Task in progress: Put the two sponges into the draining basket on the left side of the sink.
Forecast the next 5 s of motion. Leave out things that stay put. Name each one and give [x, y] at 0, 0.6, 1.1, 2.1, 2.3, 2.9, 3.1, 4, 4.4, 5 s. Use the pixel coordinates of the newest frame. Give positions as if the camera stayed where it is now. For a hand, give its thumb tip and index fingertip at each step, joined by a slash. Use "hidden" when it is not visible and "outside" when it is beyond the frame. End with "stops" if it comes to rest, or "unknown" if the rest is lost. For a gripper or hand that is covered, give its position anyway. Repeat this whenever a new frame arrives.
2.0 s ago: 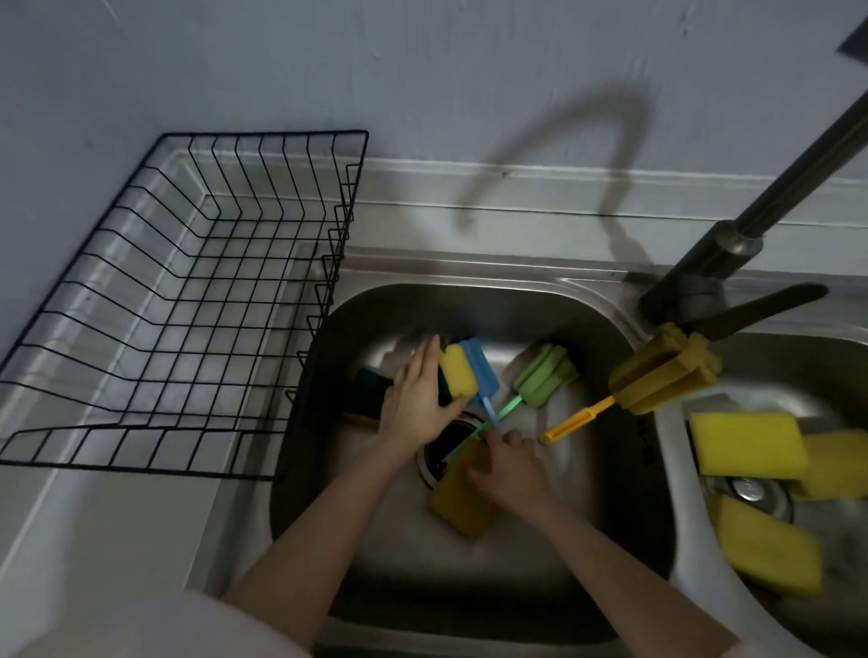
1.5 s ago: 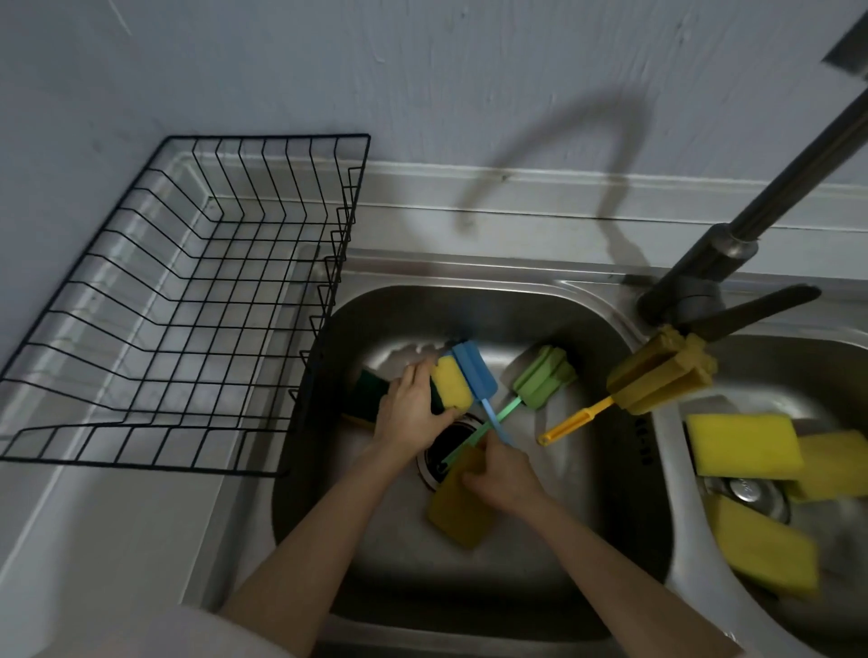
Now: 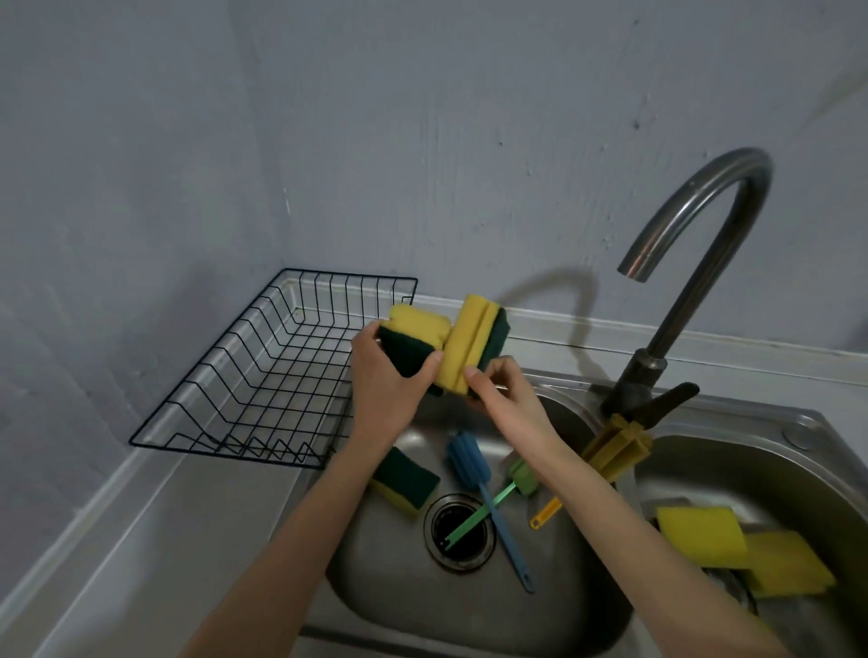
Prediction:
yellow and green sponge: [411, 339] [273, 346] [282, 356] [284, 340] [298, 339] [296, 345] [298, 345] [290, 344] stops
yellow and green sponge: [472, 345] [342, 307] [309, 318] [317, 317] stops
left hand: [438, 354]/[387, 317] [279, 327]/[235, 311] [289, 339]/[254, 325] [274, 311]/[253, 311] [279, 316]/[258, 319] [296, 346]/[275, 332] [301, 350]/[285, 335] [376, 321]/[381, 308] [457, 359]/[459, 342] [455, 451]/[445, 418]
right hand: [466, 369]/[478, 382] [343, 322]/[366, 308] [312, 328]/[331, 309] [292, 342]/[305, 329] [311, 336]/[319, 330] [315, 333]/[326, 343] [314, 332]/[324, 343] [410, 324]/[407, 307] [502, 369]/[495, 345] [537, 431]/[528, 413]

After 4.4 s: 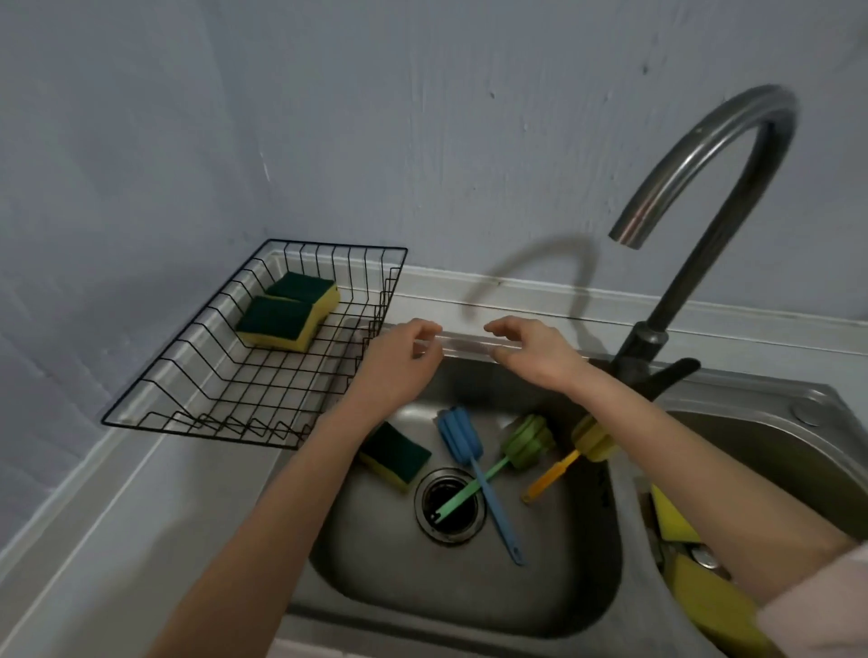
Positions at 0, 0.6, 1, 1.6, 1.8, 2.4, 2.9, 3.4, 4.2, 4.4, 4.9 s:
yellow and green sponge: [393, 456] [393, 456] [387, 447] [394, 468] [411, 469] [444, 454] [463, 458] [481, 406] [298, 335] [239, 350] [227, 374]
yellow and green sponge: [671, 516] [671, 516] [671, 516] [671, 516] [671, 516] [708, 507] [709, 507] [712, 451] [398, 308] [317, 315] [263, 349]
left hand: [438, 336]/[442, 318] [443, 430]/[434, 395] [428, 487]/[430, 437] [416, 484]/[420, 446] [440, 492]/[422, 446] [471, 476]/[452, 424] [496, 481]/[473, 426] [512, 432]/[488, 372] [309, 367]/[290, 289] [240, 379]/[221, 311] [214, 394]/[209, 330]
right hand: [489, 346]/[484, 320] [527, 410]/[520, 391] [586, 456]/[577, 439] [609, 466]/[597, 448] [628, 465]/[621, 449] [675, 527]/[661, 471] [672, 518]/[675, 459] [671, 423]/[696, 359] [417, 326]/[445, 270] [335, 342]/[370, 291] [264, 382]/[285, 335]

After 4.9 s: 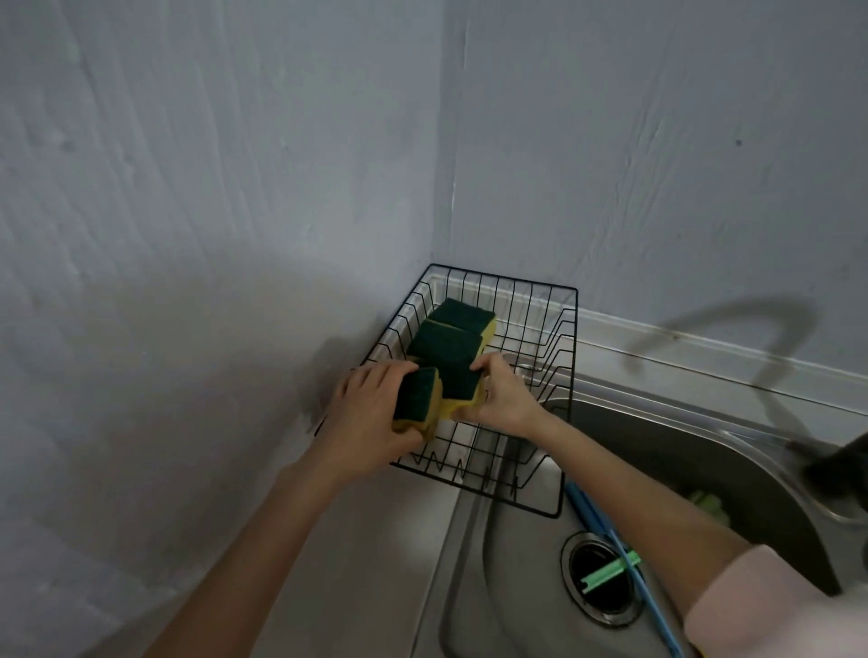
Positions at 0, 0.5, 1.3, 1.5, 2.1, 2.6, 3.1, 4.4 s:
yellow and green sponge: [410, 400] [413, 403] [423, 425] [422, 426] [413, 428] stops
yellow and green sponge: [457, 383] [435, 374] [436, 384] stops
left hand: [422, 426]/[419, 359] [419, 425]/[422, 362] [428, 446]/[434, 394] [429, 432]/[433, 394] [534, 424]/[543, 386] [782, 528]/[777, 484] outside outside
right hand: [450, 416]/[471, 369] [432, 411]/[455, 371] [432, 424]/[444, 425] [435, 424]/[447, 435] [546, 407]/[532, 385] [818, 528]/[795, 488] outside outside

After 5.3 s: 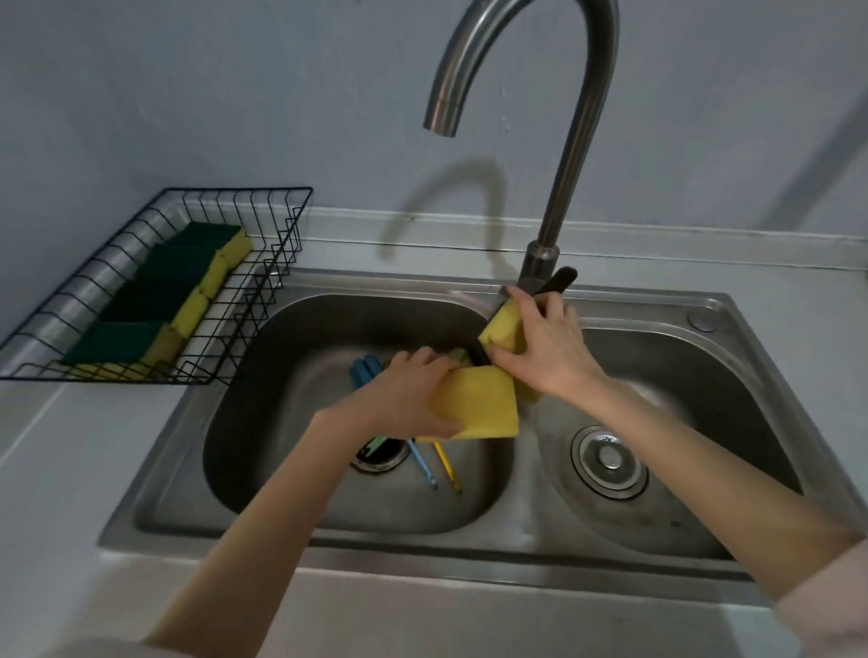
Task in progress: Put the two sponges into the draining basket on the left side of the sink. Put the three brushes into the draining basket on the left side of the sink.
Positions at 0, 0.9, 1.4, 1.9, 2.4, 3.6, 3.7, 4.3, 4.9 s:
yellow and green sponge: [469, 403] [209, 285] [146, 267] [146, 249] [149, 252] [159, 241] stops
yellow and green sponge: [513, 339] [309, 229] [237, 212] [201, 212] stops
left hand: [462, 424]/[462, 356] [184, 291]/[179, 247] [125, 275]/[115, 240] [126, 265]/[111, 238] [131, 270]/[116, 243] [154, 278]/[154, 257] [151, 279]/[150, 258] [139, 263]/[147, 241] [244, 281]/[258, 254]
right hand: [481, 344]/[508, 278] [255, 221]/[289, 170] [210, 197]/[237, 166] [187, 225]/[203, 198] [186, 225]/[203, 195] [165, 243]/[175, 220] [167, 240]/[170, 220] [180, 236]/[181, 212] [306, 266]/[305, 234]

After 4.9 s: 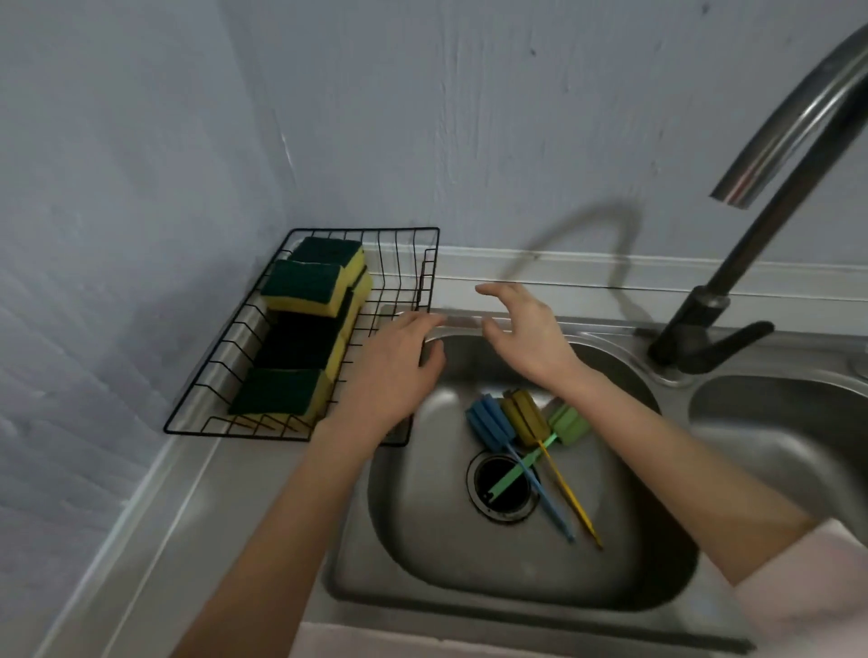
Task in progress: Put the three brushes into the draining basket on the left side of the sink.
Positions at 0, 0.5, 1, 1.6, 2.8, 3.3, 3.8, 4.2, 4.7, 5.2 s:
yellow sponge brush: [548, 457] [548, 457] [548, 457] [541, 449] [469, 304] [445, 250] [435, 246] [437, 247] stops
left hand: [445, 340]/[449, 311] [532, 428]/[535, 414] [548, 491]/[545, 474] [554, 479]/[555, 460] [435, 301]/[430, 289] [408, 278]/[411, 256] [404, 267]/[409, 250] [412, 263]/[415, 246] [501, 297]/[506, 280] [530, 445]/[531, 425]
right hand: [489, 320]/[481, 286] [565, 423]/[557, 400] [568, 480]/[569, 468] [571, 480]/[565, 475] [536, 308]/[507, 300] [495, 211]/[480, 217] [475, 215]/[469, 219] [498, 222]/[508, 217] [536, 314]/[531, 306] [551, 463]/[548, 466]

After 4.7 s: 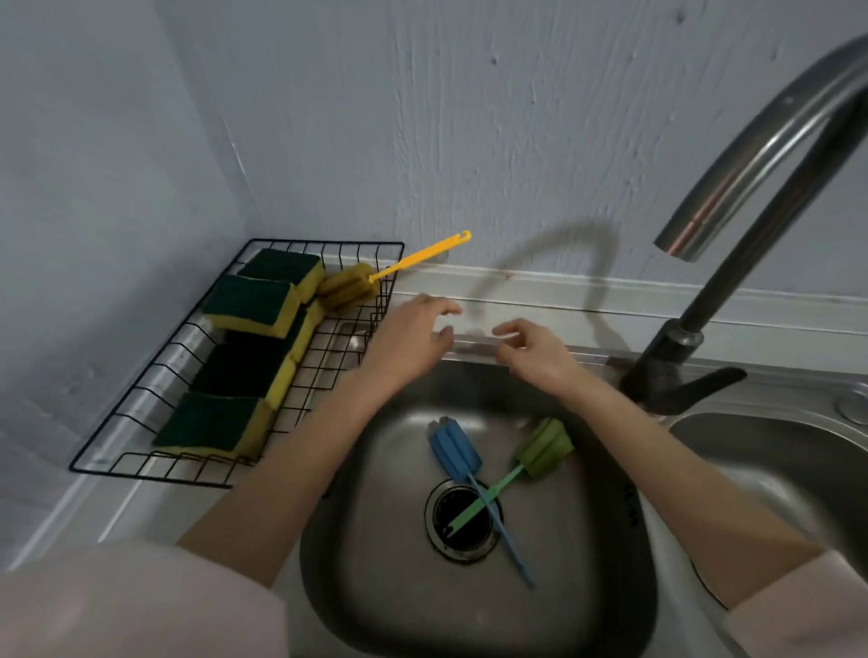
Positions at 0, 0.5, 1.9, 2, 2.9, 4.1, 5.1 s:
blue sponge brush: [479, 490] [479, 490] [472, 328] [454, 309] [391, 300] [379, 303] [379, 303]
left hand: [451, 326]/[459, 307] [486, 482]/[491, 457] [491, 343]/[497, 325] [471, 321]/[476, 301] [373, 302]/[383, 291] [466, 468]/[472, 468] [470, 478]/[477, 475]
right hand: [491, 345]/[489, 334] [510, 499]/[507, 502] [526, 369]/[517, 352] [510, 341]/[504, 328] [415, 263]/[424, 267] [503, 452]/[492, 441] [515, 458]/[506, 454]

